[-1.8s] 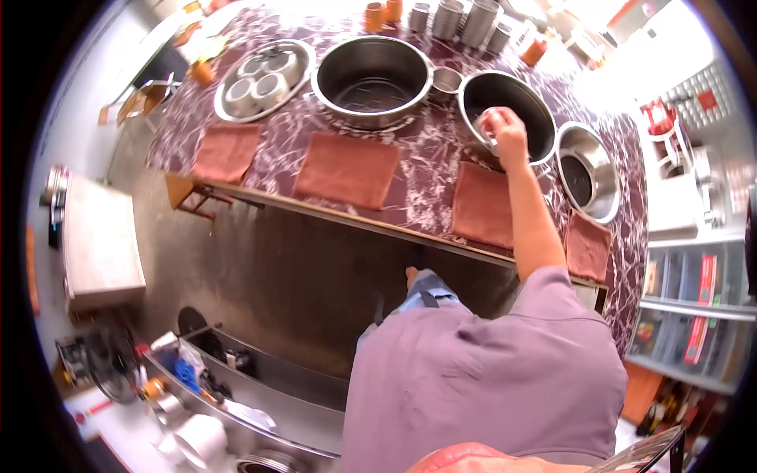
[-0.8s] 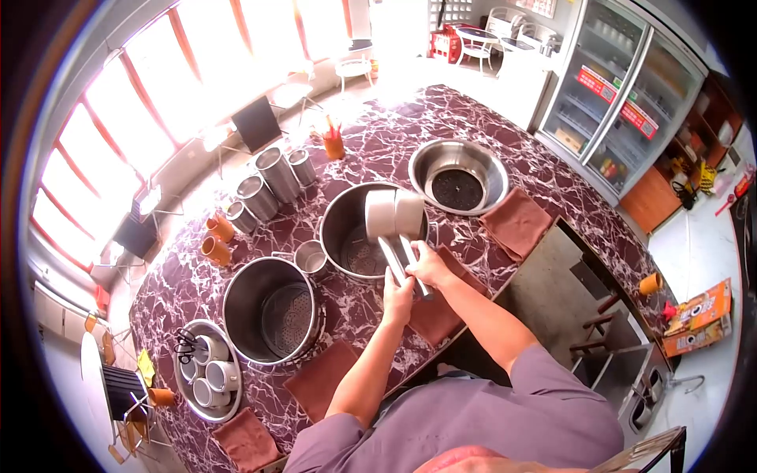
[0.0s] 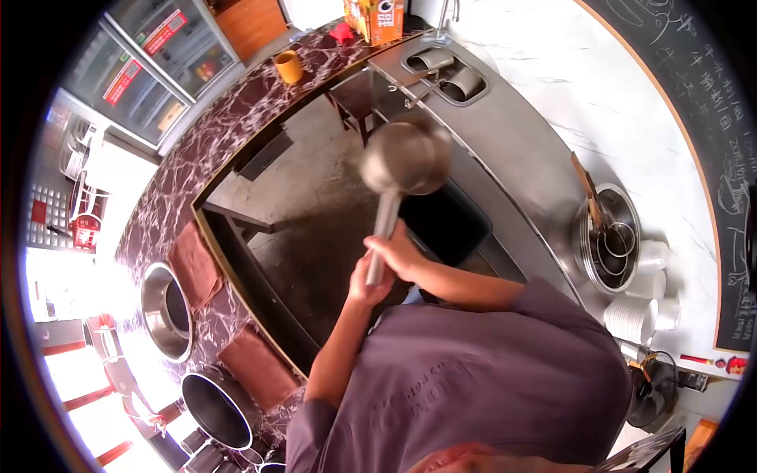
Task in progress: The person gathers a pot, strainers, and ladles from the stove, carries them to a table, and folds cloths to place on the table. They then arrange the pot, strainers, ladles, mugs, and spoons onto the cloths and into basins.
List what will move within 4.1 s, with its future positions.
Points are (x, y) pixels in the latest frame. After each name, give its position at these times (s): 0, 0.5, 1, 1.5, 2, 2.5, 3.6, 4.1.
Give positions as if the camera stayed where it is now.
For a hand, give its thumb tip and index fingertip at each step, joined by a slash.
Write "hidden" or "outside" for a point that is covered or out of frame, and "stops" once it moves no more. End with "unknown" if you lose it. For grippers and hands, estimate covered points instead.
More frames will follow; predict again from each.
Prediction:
pair of long-handled steel saucepans: (406, 158) (499, 143) hidden hidden hidden hidden hidden hidden
bunch of black-handled scissors: outside outside outside outside outside outside (352, 470) (327, 450)
left hand: (368, 255)/(383, 246) (470, 187)/(474, 194) (284, 440)/(284, 434) outside outside outside (368, 467)/(364, 470) outside
right hand: (370, 240)/(383, 226) (488, 168)/(479, 172) (447, 179)/(448, 181) (271, 350)/(274, 343) (316, 361)/(317, 351) (326, 354)/(328, 349) outside/(362, 471) (332, 471)/outside

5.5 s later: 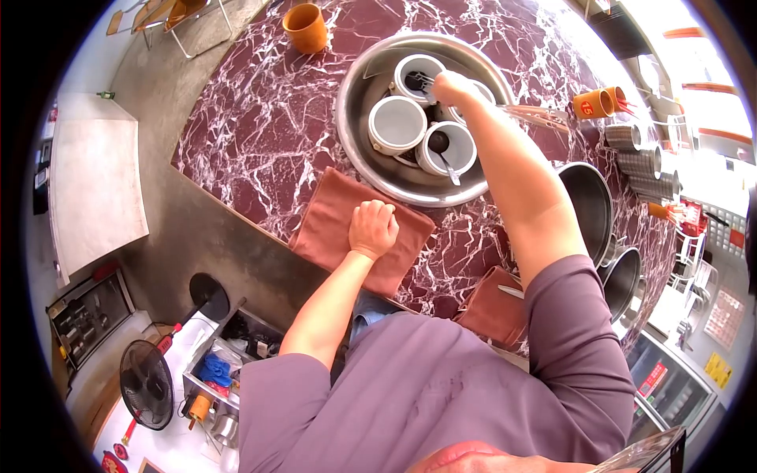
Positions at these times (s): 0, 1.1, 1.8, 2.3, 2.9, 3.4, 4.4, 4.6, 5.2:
bunch of thin metal utensils: (420, 82) (605, 270) stops
clear plastic lid: hidden (422, 86) (411, 64) (403, 72) (415, 75) stops
long steel ladle: (526, 114) (526, 114) (526, 114) (526, 114) (501, 120) stops
long steel ladle: (530, 111) (530, 111) (530, 111) (530, 111) (503, 121) (509, 122) stops
left hand: (393, 216)/(393, 210) (401, 61)/(389, 45) (353, 44)/(346, 44) (326, 94)/(321, 87) (335, 136)/(320, 122) (414, 254)/(409, 244) (408, 249)/(408, 234) (409, 249)/(408, 236) (412, 252)/(406, 240)
right hand: (441, 95)/(438, 97) (605, 282)/(605, 281) (588, 306)/(589, 303) (527, 107)/(524, 90) (519, 136)/(519, 138) (637, 143)/(653, 140) (667, 164)/(669, 163) (673, 176)/(689, 170) (472, 260)/(462, 221)

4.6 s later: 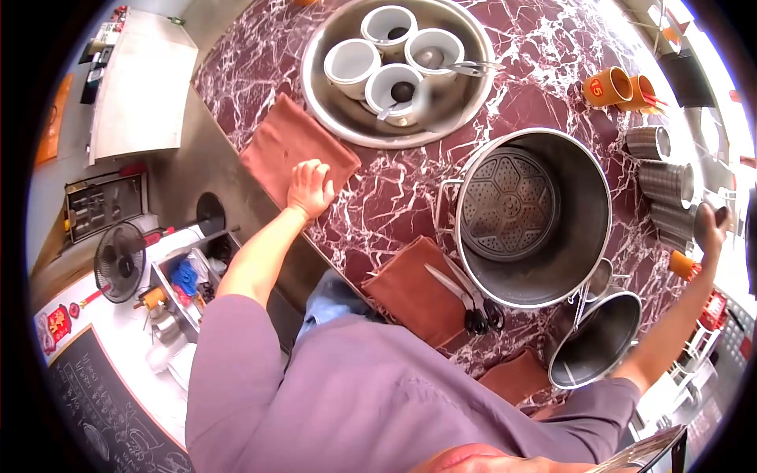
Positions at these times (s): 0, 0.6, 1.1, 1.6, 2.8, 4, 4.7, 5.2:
small shallow steel bowl: hidden (364, 187) (420, 172) (431, 170) stops
small shallow steel bowl: hidden (382, 184) (468, 326) (542, 404) hidden hidden hidden hidden
long steel ladle: (461, 66) (461, 66) (461, 66) hidden (452, 65) (410, 101) (414, 81) (382, 105)
long steel ladle: (465, 65) (465, 65) (465, 65) hidden (456, 65) (416, 99) (417, 85) (608, 278)
left hand: (330, 183)/(327, 167) (327, 184)/(322, 169) (395, 184)/(392, 161) (401, 180)/(401, 150) (461, 61)/(472, 59) (409, 97)/(412, 121) (420, 97)/(426, 112) (376, 112)/(379, 129)
right hand: (705, 207)/(727, 208) (378, 207)/(370, 155) (431, 335)/(494, 327) (541, 400)/(551, 418) (613, 247)/(631, 238) (415, 197)/(418, 191) (410, 123)/(423, 124) (553, 320)/(572, 303)

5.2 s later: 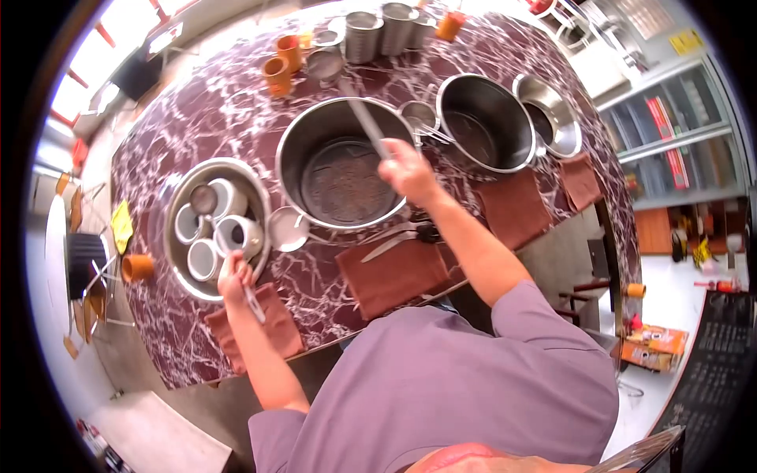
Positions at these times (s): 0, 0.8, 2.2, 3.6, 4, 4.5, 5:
long steel ladle: (224, 246) (299, 270) (310, 276) stops
long steel ladle: (362, 116) (561, 167) hidden (548, 174) stops
pair of white floral ceramic mugs with a spoon: (232, 218) (232, 218) (229, 217) (624, 165) (622, 156) (631, 150) (633, 145)
left hand: (228, 253)/(238, 255) (314, 277)/(309, 285) (238, 305)/(230, 302) (454, 179)/(447, 172) (549, 120)/(544, 120) (525, 123)/(519, 125) (533, 114)/(524, 114)
right hand: (389, 164)/(381, 146) (563, 198)/(562, 186) (221, 218)/(222, 216) (636, 163)/(635, 159) (637, 154)/(635, 148) (643, 146)/(641, 140) (645, 140)/(643, 135)

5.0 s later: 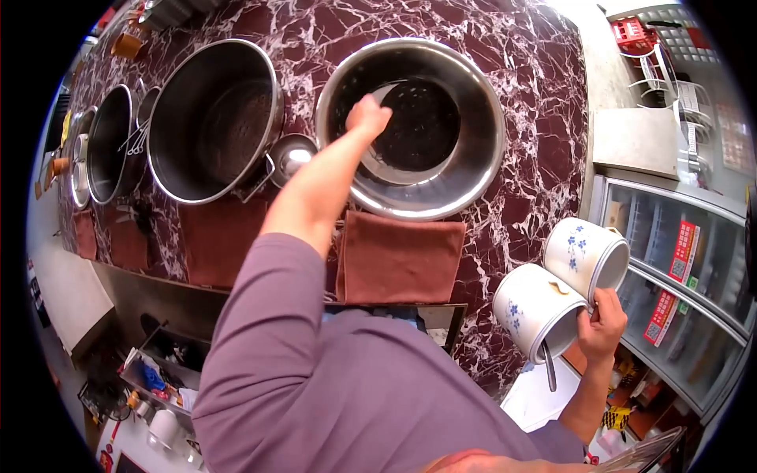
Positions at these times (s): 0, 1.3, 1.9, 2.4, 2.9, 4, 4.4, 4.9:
pair of white floral ceramic mugs with a spoon: (563, 286) (388, 118) (302, 159) (302, 159) (302, 159) hidden hidden hidden
pair of white floral ceramic mugs with a spoon: (83, 163) (83, 163) (83, 163) (83, 163) (81, 163) (55, 188) (57, 221) (54, 225)
black perforated round plate: (415, 124) (398, 146) hidden hidden hidden hidden hidden hidden
left hand: (385, 111)/(374, 106) (233, 239)/(215, 230) (234, 252)/(219, 233) (148, 297)/(151, 292) (144, 352)/(147, 353) (87, 168)/(90, 168) (90, 165)/(90, 166) (62, 170)/(63, 166)
right hand: (590, 308)/(592, 295) (391, 118)/(391, 111) (279, 106)/(283, 86) (75, 243)/(74, 240) (73, 174)/(71, 167) unknown

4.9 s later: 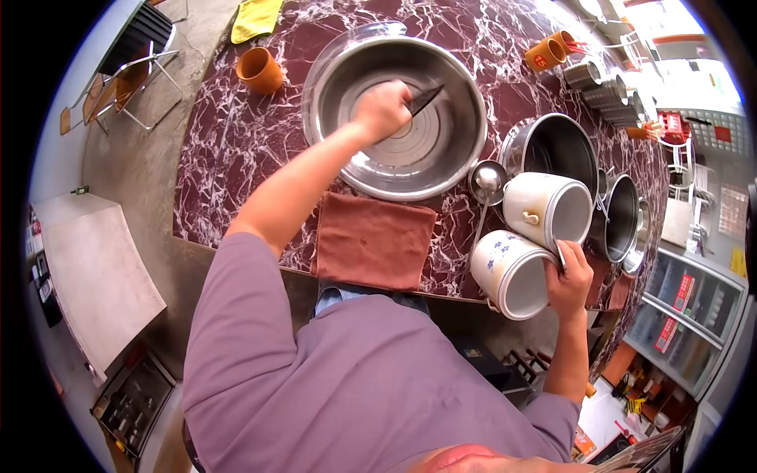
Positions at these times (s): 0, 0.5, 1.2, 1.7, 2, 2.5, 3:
pair of white floral ceramic mugs with a spoon: (530, 242) (494, 223) (379, 108) (383, 109) (383, 109) (383, 109) hidden
black perforated round plate: (420, 103) (398, 125) (398, 125) (398, 125) (398, 125) (398, 125) hidden
left hand: (404, 106)/(406, 99) (385, 171)/(384, 168) (358, 229)/(355, 227) (364, 228)/(364, 223) (372, 231)/(367, 228) (367, 236)/(368, 226) (342, 296)/(354, 293)
right hand: (554, 257)/(558, 240) (517, 232)/(515, 214) (379, 109)/(379, 99) (399, 164)/(415, 142) (389, 258)/(408, 236) (363, 399)/(368, 399) (154, 322)/(156, 319)

